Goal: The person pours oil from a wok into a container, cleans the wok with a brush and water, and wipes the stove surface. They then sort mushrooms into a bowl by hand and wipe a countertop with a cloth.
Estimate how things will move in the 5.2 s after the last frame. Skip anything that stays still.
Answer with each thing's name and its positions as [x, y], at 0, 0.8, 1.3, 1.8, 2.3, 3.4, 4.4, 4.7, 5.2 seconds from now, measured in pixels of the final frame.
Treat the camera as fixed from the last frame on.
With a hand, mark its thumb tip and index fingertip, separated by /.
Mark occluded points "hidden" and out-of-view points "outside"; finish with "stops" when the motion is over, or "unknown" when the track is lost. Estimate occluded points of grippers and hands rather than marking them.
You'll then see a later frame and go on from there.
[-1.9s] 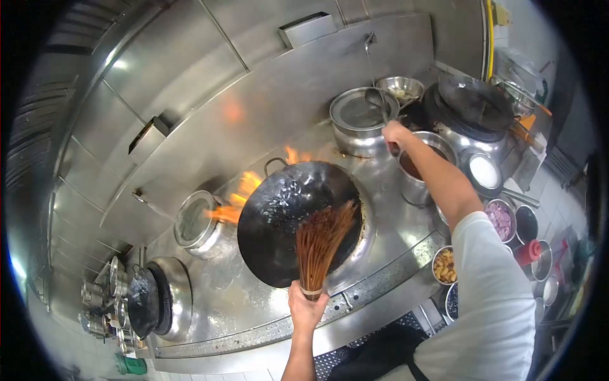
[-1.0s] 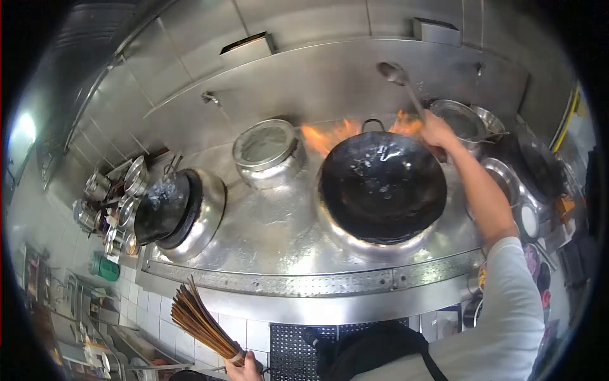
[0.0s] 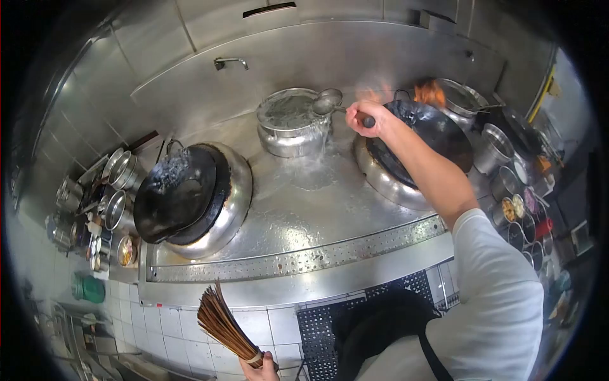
bamboo wok brush: [229, 329] [220, 326] [268, 291] [384, 264] [392, 286] outside hidden hidden hidden
steel ladle with wooden handle: [343, 110] [320, 106] [430, 108] [502, 142] [480, 136] hidden hidden hidden [196, 208]
left hand: [268, 357]/[255, 351] [254, 354]/[243, 351] [298, 327]/[283, 320] [403, 303]/[393, 296] [416, 319]/[405, 316] outside outside outside outside
right hand: [348, 110]/[355, 110] [330, 100]/[334, 101] [442, 109]/[446, 109] [513, 158]/[506, 154] [495, 177]/[494, 157] [190, 212]/[194, 208] unknown

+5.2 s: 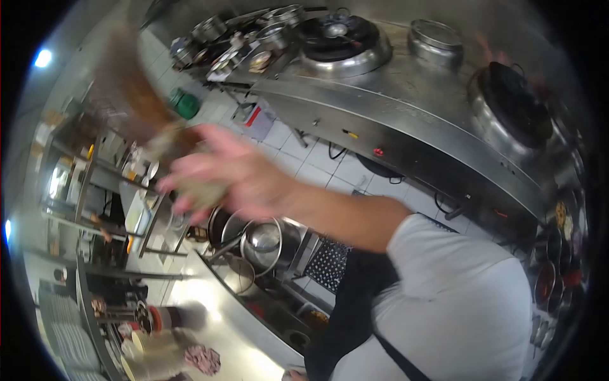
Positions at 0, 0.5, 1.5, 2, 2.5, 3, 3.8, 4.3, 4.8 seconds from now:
bamboo wok brush: [147, 119] [355, 73] [444, 106] [456, 108] [475, 121] [559, 174] [567, 170] [558, 145] [556, 139]
folded beige cloth: [290, 375] [283, 187] [361, 102] [344, 93] [435, 119] [513, 151] [552, 201] [533, 176] hidden
left hand: [294, 349]/[288, 352] [283, 204]/[277, 205] [364, 124]/[359, 124] [334, 107]/[329, 109] [419, 126]/[407, 126] [501, 163]/[492, 158] [545, 214]/[541, 204] [508, 195]/[507, 183] [421, 176]/[410, 170]
right hand: [186, 166]/[175, 144] [367, 80]/[368, 78] [457, 109]/[456, 111] [475, 119]/[472, 119] [492, 132]/[490, 133] [558, 181]/[557, 185] [570, 179]/[569, 182] [555, 154]/[555, 155] [561, 145]/[561, 148]

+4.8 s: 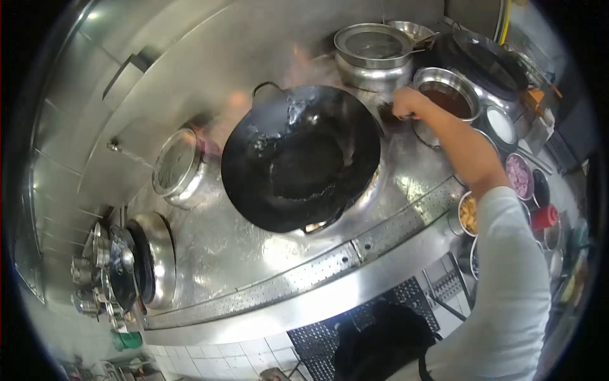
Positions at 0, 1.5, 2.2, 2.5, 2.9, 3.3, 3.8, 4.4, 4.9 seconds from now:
bamboo wok brush: [389, 114] [225, 317] [344, 278] [234, 308] [207, 298] [202, 241] [171, 251] [176, 264] [275, 290]
folded beige cloth: hidden [195, 335] [245, 325] [203, 338] [176, 365] [169, 362] [164, 358] [188, 331] [186, 337]
left hand: outside/[266, 379] [190, 333]/[191, 332] [242, 325]/[237, 326] [199, 337]/[200, 338] [172, 362]/[171, 363] [166, 361]/[166, 361] [160, 357]/[160, 357] [184, 330]/[180, 328] [338, 340]/[331, 325]
right hand: [403, 114]/[407, 115] [242, 319]/[241, 316] [378, 288]/[362, 274] [272, 326]/[251, 312] [208, 292]/[208, 284] [211, 247]/[208, 231] [174, 249]/[179, 244] [183, 268]/[187, 258] [301, 290]/[292, 285]

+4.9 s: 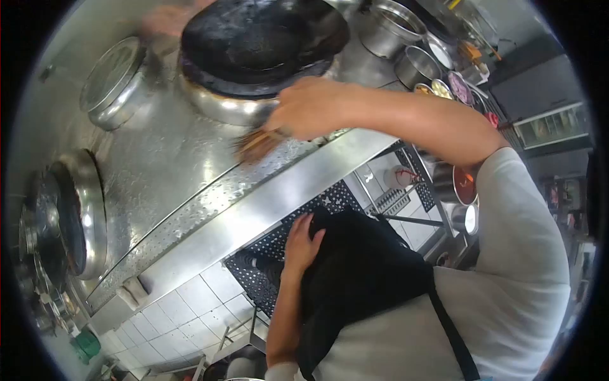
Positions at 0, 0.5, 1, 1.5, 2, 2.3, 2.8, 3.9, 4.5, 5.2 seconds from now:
bamboo wok brush: [260, 144] [280, 129] [331, 123] [314, 143] [138, 197] hidden [55, 69] [91, 103] [141, 224] [393, 95]
folded beige cloth: [132, 292] [132, 292] [132, 292] [131, 295] [131, 293] [137, 284] [126, 287] [134, 346] [117, 314] [224, 240]
left hand: [322, 232]/[309, 217] [355, 178]/[350, 163] [367, 217]/[353, 199] [135, 297]/[127, 299] [128, 284]/[133, 287] [142, 278]/[135, 283] [136, 284]/[129, 288] [138, 343]/[134, 342] [115, 308]/[114, 306] [228, 234]/[210, 242]
right hand: [298, 132]/[282, 134] [323, 123]/[300, 127] [369, 119]/[349, 113] [367, 140]/[345, 130] [193, 209]/[171, 165] unknown

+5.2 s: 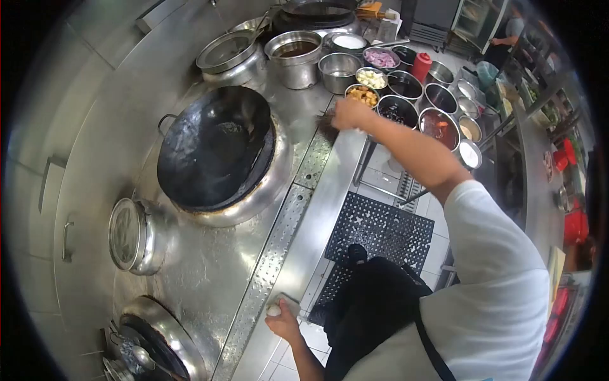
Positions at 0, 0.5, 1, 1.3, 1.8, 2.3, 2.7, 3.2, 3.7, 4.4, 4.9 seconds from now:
bamboo wok brush: [328, 123] [314, 141] [345, 166] [504, 185] hidden hidden hidden hidden hidden hidden hidden
folded beige cloth: [283, 306] [306, 259] [288, 275] [342, 262] [493, 223] [515, 176] [523, 159] [530, 143] [534, 149] [545, 163] [564, 157]
left hand: [283, 300]/[275, 312] [316, 255]/[299, 264] [275, 273]/[281, 263] [339, 257]/[350, 252] [492, 209]/[491, 215] [514, 162]/[513, 170] [525, 130]/[524, 139] [530, 133]/[526, 140] [535, 142]/[531, 145] [547, 152]/[547, 159] [566, 150]/[565, 150]
right hand: [339, 119]/[341, 113] [330, 151]/[332, 149] [374, 179]/[363, 181] [508, 244]/[499, 230] unknown

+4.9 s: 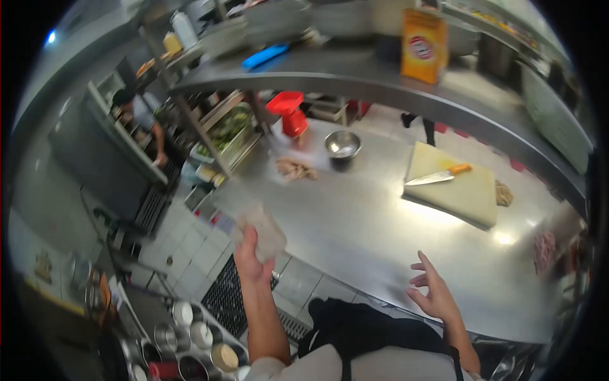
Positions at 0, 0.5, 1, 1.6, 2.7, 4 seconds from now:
folded beige cloth: [262, 231] [181, 210] [195, 201] [184, 182] [140, 351] hidden
grey towel: hidden hidden hidden hidden [145, 190] [105, 210]
left hand: [246, 228]/[252, 213] [171, 209]/[176, 201] [188, 197]/[193, 195] [178, 178]/[184, 178] [134, 344]/[140, 353] [108, 214]/[101, 208]
right hand: [410, 291]/[419, 255] [295, 135]/[306, 77] [282, 40]/[297, 26] [227, 144]/[241, 132] [141, 182]/[141, 177] [97, 208]/[99, 224]

